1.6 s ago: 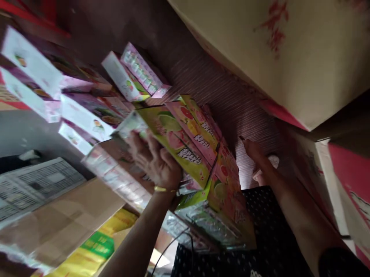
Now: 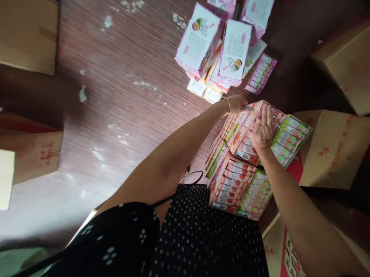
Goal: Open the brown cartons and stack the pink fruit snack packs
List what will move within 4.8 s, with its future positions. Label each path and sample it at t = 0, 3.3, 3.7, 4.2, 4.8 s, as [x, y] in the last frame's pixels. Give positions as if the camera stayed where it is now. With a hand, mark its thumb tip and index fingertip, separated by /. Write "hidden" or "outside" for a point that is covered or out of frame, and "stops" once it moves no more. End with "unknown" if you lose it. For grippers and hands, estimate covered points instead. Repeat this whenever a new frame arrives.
small utility knife: hidden [202, 128] [212, 155] [219, 160] [214, 154]

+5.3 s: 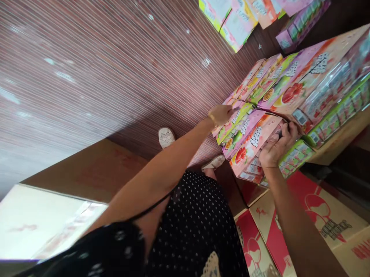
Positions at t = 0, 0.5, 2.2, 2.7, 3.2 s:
small utility knife: [235, 110] [221, 105] hidden [315, 192] [278, 178]
left hand: [234, 113]/[226, 121] [220, 107]/[218, 113] unknown
right hand: [276, 136]/[282, 122] [273, 135]/[281, 120] [275, 135]/[277, 123] [334, 192]/[308, 175] [278, 179]/[276, 181]

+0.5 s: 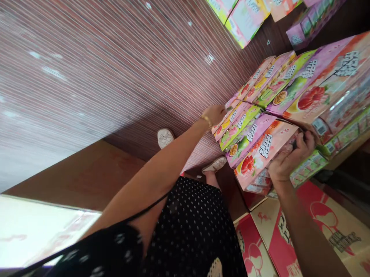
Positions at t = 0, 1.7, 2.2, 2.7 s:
small utility knife: [227, 109] hidden [339, 217] [285, 186]
right hand: [289, 148]/[300, 132] [290, 147]/[292, 133] [365, 221]/[331, 197] [284, 187]/[282, 189]

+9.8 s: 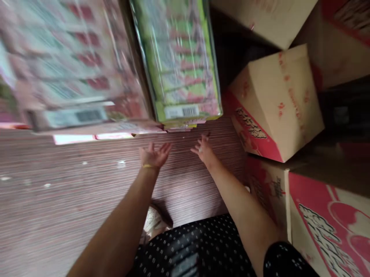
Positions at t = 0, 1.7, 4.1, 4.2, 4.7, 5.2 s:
small utility knife: [207, 137] [300, 141] [253, 241] [248, 245] outside [222, 258]
brown carton with red-printed tape: [279, 104] [279, 92] [235, 178] [244, 186] [225, 232] [223, 246]
left hand: [141, 148]/[156, 144] [259, 70]/[251, 54] unknown
right hand: [203, 135]/[201, 135] [303, 138]/[298, 144] [250, 242]/[257, 233] [249, 248]/[253, 240] outside/[250, 269] [219, 261]/[214, 253]

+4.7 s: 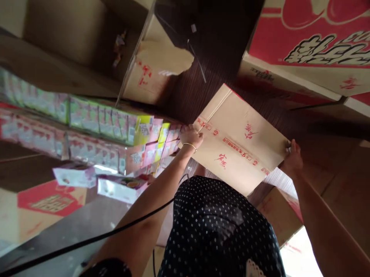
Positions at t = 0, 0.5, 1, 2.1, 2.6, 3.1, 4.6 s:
small utility knife: [288, 148] [240, 154] [204, 134] [233, 153] [265, 170] [289, 186] hidden
brown carton with red-printed tape: [237, 142] [234, 148] [225, 151] [227, 148] [232, 145] [242, 152] [250, 157]
left hand: [199, 133]/[192, 128] [196, 146]/[191, 138] [188, 140]/[191, 140] [189, 146]/[191, 146] [191, 148]/[191, 148] [243, 159]/[244, 147] [247, 156]/[251, 144]
right hand: [286, 151]/[292, 140] [236, 156]/[237, 155] [203, 135]/[205, 139] [238, 159]/[240, 157] [275, 175]/[271, 173] [290, 190]/[286, 190] unknown

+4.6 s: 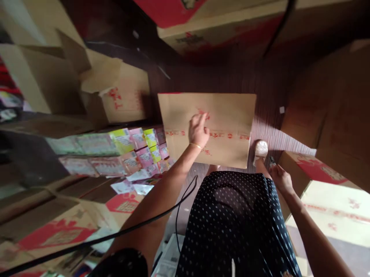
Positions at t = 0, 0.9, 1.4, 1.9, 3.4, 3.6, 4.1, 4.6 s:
small utility knife: hidden [152, 131] [159, 126] hidden hidden [197, 129] [208, 125] [220, 113]
brown carton with red-printed tape: [208, 129] [178, 137] [166, 143] [167, 142] [166, 142] [178, 134] [194, 130] [194, 136]
left hand: [203, 129]/[205, 116] [166, 146]/[164, 142] [163, 153]/[160, 145] [162, 154]/[162, 148] [158, 148]/[159, 148] [156, 146]/[159, 147] [203, 144]/[206, 138] [198, 178]/[203, 179]

